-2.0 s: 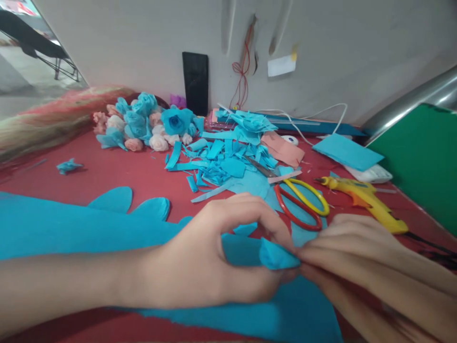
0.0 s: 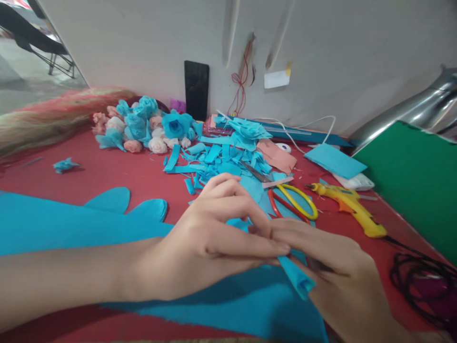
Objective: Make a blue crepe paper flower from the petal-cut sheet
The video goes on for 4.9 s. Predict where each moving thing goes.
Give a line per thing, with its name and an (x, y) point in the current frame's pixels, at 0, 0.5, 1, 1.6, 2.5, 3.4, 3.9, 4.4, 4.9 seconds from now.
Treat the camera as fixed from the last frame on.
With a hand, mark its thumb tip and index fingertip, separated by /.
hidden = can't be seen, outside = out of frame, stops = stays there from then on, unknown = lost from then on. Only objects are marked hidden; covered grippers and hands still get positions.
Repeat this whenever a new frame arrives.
rolled blue crepe paper flower bud: (297, 277) (289, 240) (276, 232) (283, 235) (293, 233) (288, 251) (289, 247) hidden hidden
left hand: (274, 253)/(288, 255) (271, 235)/(279, 229) (268, 229)/(280, 227) (272, 242)/(291, 220) (291, 243)/(282, 240) (277, 249)/(302, 242) (264, 248)/(286, 246) (255, 235)/(277, 244) (252, 230)/(286, 244)
right hand: (284, 235)/(266, 246) (274, 227)/(262, 234) (267, 214)/(256, 227) (278, 215)/(258, 225) (276, 216)/(261, 221) (273, 233)/(260, 226) (288, 217)/(271, 220) (285, 215)/(270, 222) (294, 218)/(270, 220)

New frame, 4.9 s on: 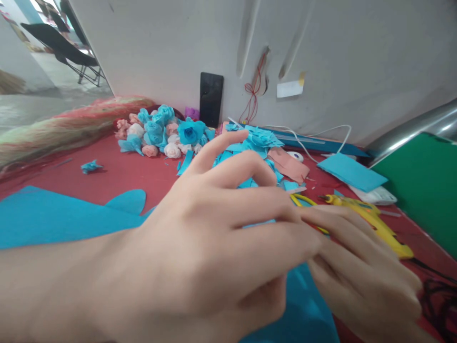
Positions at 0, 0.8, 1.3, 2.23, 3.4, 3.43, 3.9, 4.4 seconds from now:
rolled blue crepe paper flower bud: hidden (307, 236) (317, 270) hidden (297, 272) (297, 272) (295, 272) (297, 276)
left hand: (271, 242)/(307, 260) (268, 215)/(319, 212) (297, 254)/(313, 255) (324, 305)/(331, 250) (297, 258)/(286, 257) (296, 257)/(283, 258) (280, 250)/(272, 261) (288, 262)/(292, 261)
right hand: (311, 232)/(286, 233) (308, 224)/(292, 227) (291, 245)/(276, 247) unknown

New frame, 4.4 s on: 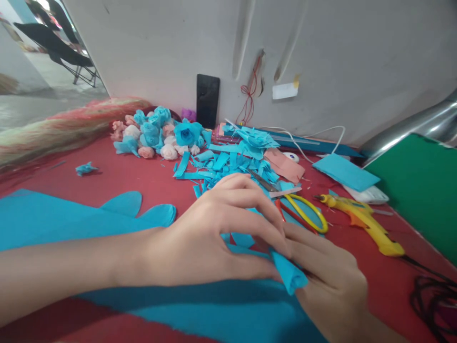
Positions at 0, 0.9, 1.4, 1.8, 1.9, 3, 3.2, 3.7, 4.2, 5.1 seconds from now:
rolled blue crepe paper flower bud: (289, 273) (283, 278) (285, 282) (286, 268) (287, 265) (258, 231) (257, 243) (264, 273) (237, 237) (236, 238)
left hand: (281, 260)/(284, 259) (289, 298)/(302, 255) (288, 278)/(302, 279) (291, 295)/(311, 240) (268, 246)/(303, 222) (191, 234)/(196, 235) (190, 233)/(197, 235) (190, 234)/(199, 234) (193, 233)/(200, 232) (192, 219)/(191, 224)

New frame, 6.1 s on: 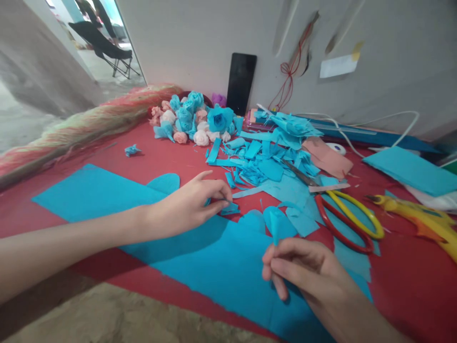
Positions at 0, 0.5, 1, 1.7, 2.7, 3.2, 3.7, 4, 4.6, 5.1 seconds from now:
rolled blue crepe paper flower bud: (278, 225) (278, 225) (280, 224) (344, 264) (405, 247) (380, 236) (374, 226) (378, 227) (381, 235) (382, 241)
blue crepe paper petal: (229, 209) (232, 212) (230, 213) (309, 222) (344, 211) (366, 218) (358, 214) (362, 218) (358, 225) (360, 232)
left hand: (227, 203)/(228, 205) (220, 211)/(227, 216) (224, 208)/(231, 214) (304, 217)/(343, 213) (343, 212)/(347, 214) (356, 228)/(381, 251) (351, 230)/(367, 256) (364, 244)/(363, 246) (384, 258)/(357, 255) (387, 278)/(384, 277)
right hand: (266, 262)/(269, 267) (267, 264)/(269, 267) (268, 259)/(269, 265) (316, 255)/(314, 266) (339, 244)/(336, 245) (329, 243)/(328, 252) (323, 241)/(323, 250) (332, 250)/(331, 278) (328, 241)/(324, 270) (328, 260)/(328, 287)

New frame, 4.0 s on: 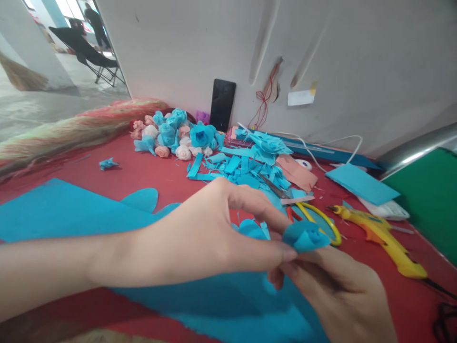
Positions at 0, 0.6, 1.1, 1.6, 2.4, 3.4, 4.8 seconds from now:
rolled blue crepe paper flower bud: (310, 239) (313, 245) (312, 251) (311, 244) (307, 239) (304, 235) (312, 243)
blue crepe paper petal: (300, 232) (299, 238) (300, 244) (301, 241) (301, 237) (301, 234) (311, 243)
left hand: (296, 254)/(300, 255) (308, 265)/(295, 263) (308, 282)/(310, 281) (310, 267)/(309, 276) (305, 258)/(305, 279) (299, 251)/(290, 280) (301, 262)/(321, 273)
right hand: (282, 261)/(278, 286) (279, 253)/(278, 280) (278, 269)/(279, 295) (276, 262)/(271, 280) (273, 258)/(267, 283) (273, 258)/(273, 281) (287, 272)/(286, 295)

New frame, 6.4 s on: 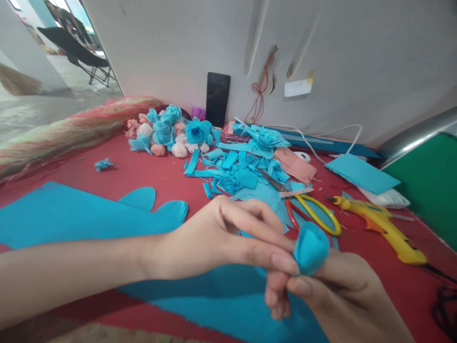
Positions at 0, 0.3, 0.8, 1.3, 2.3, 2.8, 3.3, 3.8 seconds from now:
rolled blue crepe paper flower bud: (311, 248) (306, 248) (301, 249) (302, 237) (295, 237) (298, 216) (296, 225) (293, 226)
blue crepe paper petal: (311, 249) (306, 249) (301, 250) (301, 238) (295, 237) (298, 216) (296, 225) (293, 226)
left hand: (294, 269)/(311, 267) (287, 269)/(304, 268) (287, 271)/(301, 266) (290, 257)/(289, 253) (292, 250)/(270, 247) (285, 229)/(280, 233) (290, 240)/(277, 239) (284, 236)/(276, 238)
right hand: (276, 282)/(274, 295) (277, 285)/(272, 297) (289, 254)/(258, 261) (266, 263)/(266, 279) (266, 248)/(262, 270) (278, 240)/(282, 227) (282, 245)/(291, 232) (278, 232)/(282, 230)

